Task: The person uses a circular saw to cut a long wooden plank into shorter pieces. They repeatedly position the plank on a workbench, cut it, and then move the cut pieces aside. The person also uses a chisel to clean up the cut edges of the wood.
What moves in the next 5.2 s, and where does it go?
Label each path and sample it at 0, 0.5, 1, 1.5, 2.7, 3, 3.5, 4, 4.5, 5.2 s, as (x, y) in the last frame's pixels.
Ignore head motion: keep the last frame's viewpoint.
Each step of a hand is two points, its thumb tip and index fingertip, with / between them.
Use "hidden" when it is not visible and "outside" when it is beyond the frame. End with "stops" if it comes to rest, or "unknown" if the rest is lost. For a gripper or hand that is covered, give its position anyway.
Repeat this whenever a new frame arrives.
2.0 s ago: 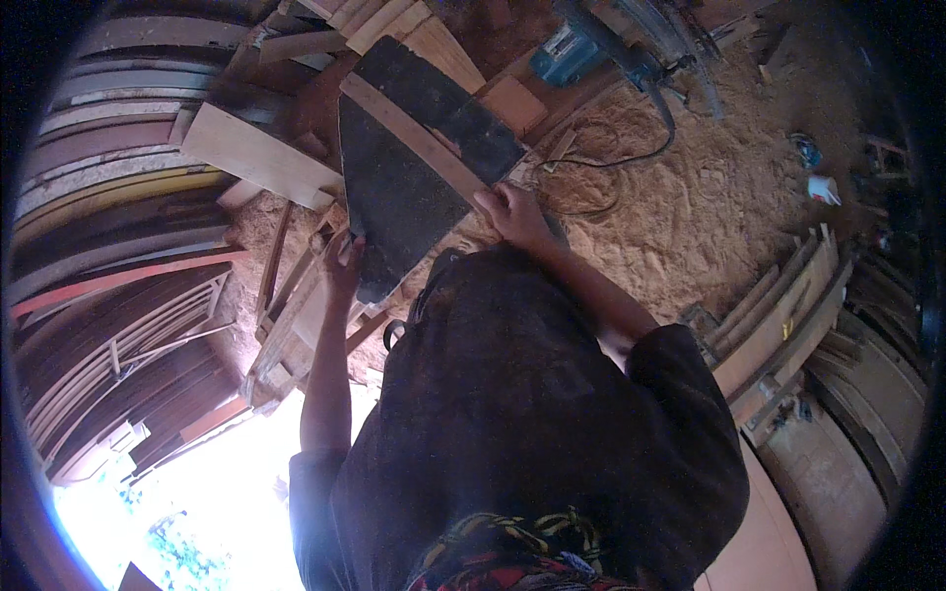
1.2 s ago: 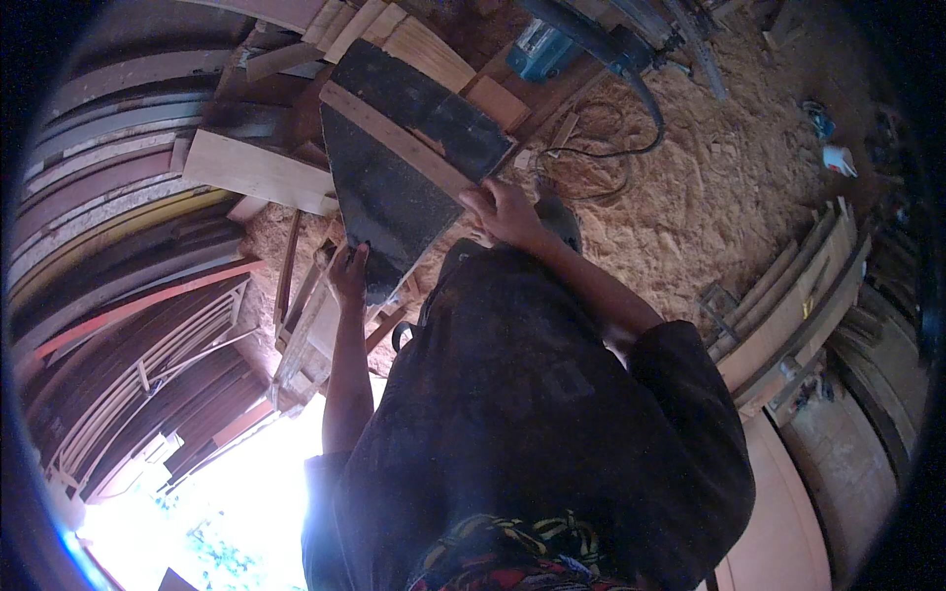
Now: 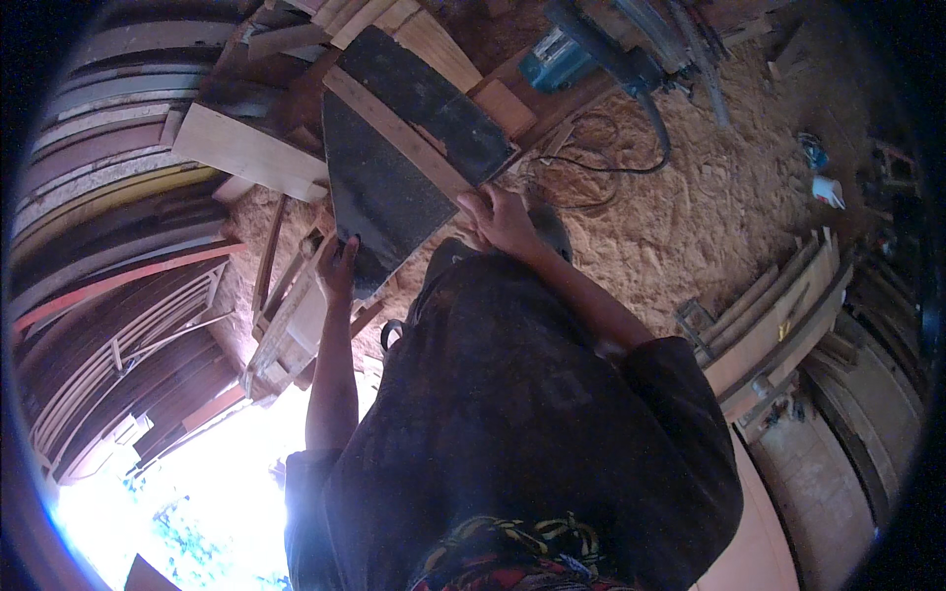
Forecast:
teal circular saw: (599, 52) (599, 52) (599, 52) (599, 52) (554, 199) (531, 194) (499, 175) (475, 156) (421, 126) (536, 10)
left hand: (354, 239)/(345, 232) (355, 239)/(339, 233) (436, 212)/(391, 183) (441, 206)/(401, 179) (456, 185)/(411, 161) (464, 187)/(418, 160) (462, 193)/(418, 164) (463, 202)/(427, 166) (474, 199)/(430, 170) unknown
right hand: (462, 198)/(470, 201) (462, 200)/(466, 206) (462, 198)/(474, 215) (584, 79)/(607, 51) (546, 223)/(546, 197) (525, 233)/(530, 215) (496, 212)/(508, 196) (474, 188)/(483, 168) (411, 143)/(426, 121) (538, 18)/(543, 1)

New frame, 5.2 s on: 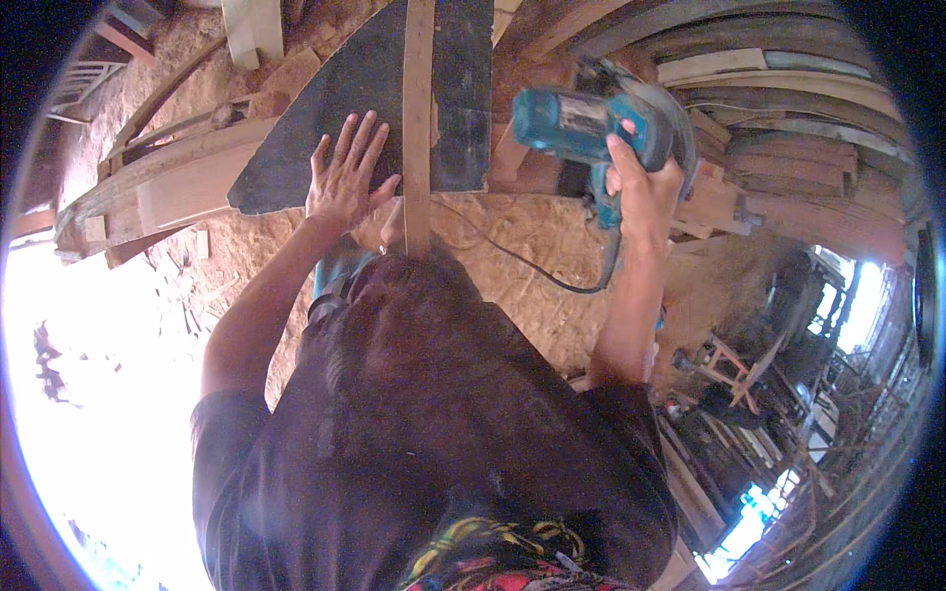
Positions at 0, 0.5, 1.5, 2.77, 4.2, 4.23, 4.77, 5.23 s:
black template board with wooden handle strip: (380, 108) (381, 114) (392, 102) (693, 182) (686, 284) (681, 280) (421, 127) (390, 105)
teal circular saw: (613, 130) (628, 170) (614, 181) stops
stack of thin wooden boards: hidden hidden hidden (288, 138) (417, 159) (412, 160) (464, 158) (508, 159)
right hand: (613, 139)/(623, 130) (611, 168)/(630, 171) (385, 196)/(379, 211) (586, 280)/(574, 290) (601, 343)/(587, 346) (594, 336)/(581, 339) (418, 213)/(401, 238) (406, 183)/(388, 216)

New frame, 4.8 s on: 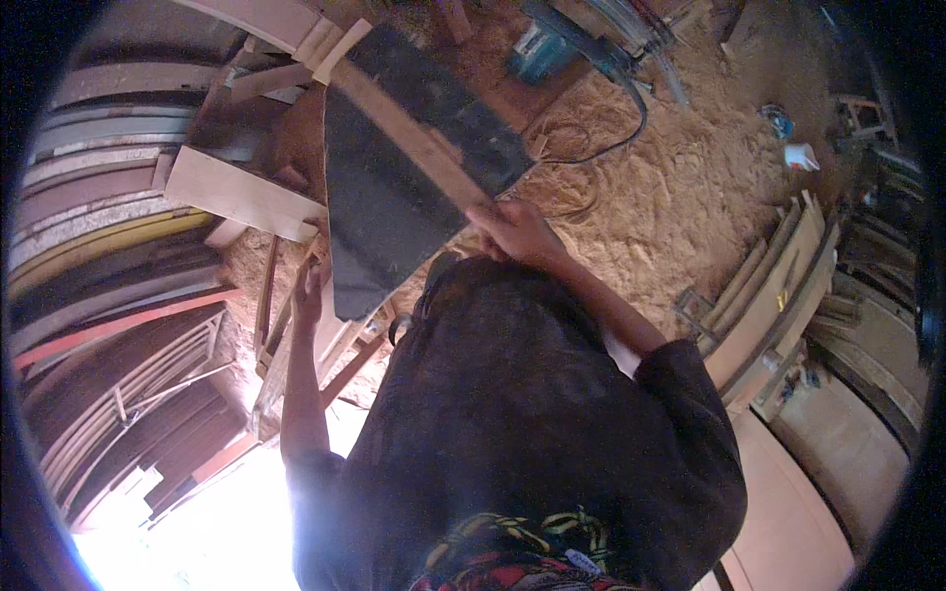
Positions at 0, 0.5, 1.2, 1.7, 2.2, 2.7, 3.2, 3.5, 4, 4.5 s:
teal circular saw: (576, 44) (576, 44) (576, 44) (576, 44) (576, 44) (576, 44) (576, 44) (576, 44) (564, 21) (560, 170)
stack of thin wooden boards: (466, 147) (492, 114) stops
left hand: (322, 269)/(311, 254) (351, 250)/(340, 243) (351, 246)/(338, 238) (355, 249)/(341, 239) (350, 247)/(339, 241) (351, 248)/(342, 241) (368, 222)/(328, 234) (374, 224)/(332, 236) (381, 214)/(339, 230) (380, 204)/(339, 223)
right hand: (471, 212)/(481, 239) (455, 201)/(471, 233) (452, 203)/(470, 235) (451, 197)/(468, 233) (450, 198)/(453, 222) (450, 202)/(466, 229) (456, 204)/(470, 219) (558, 77)/(586, 44) (571, 25)/(577, 18) (572, 173)/(573, 155)

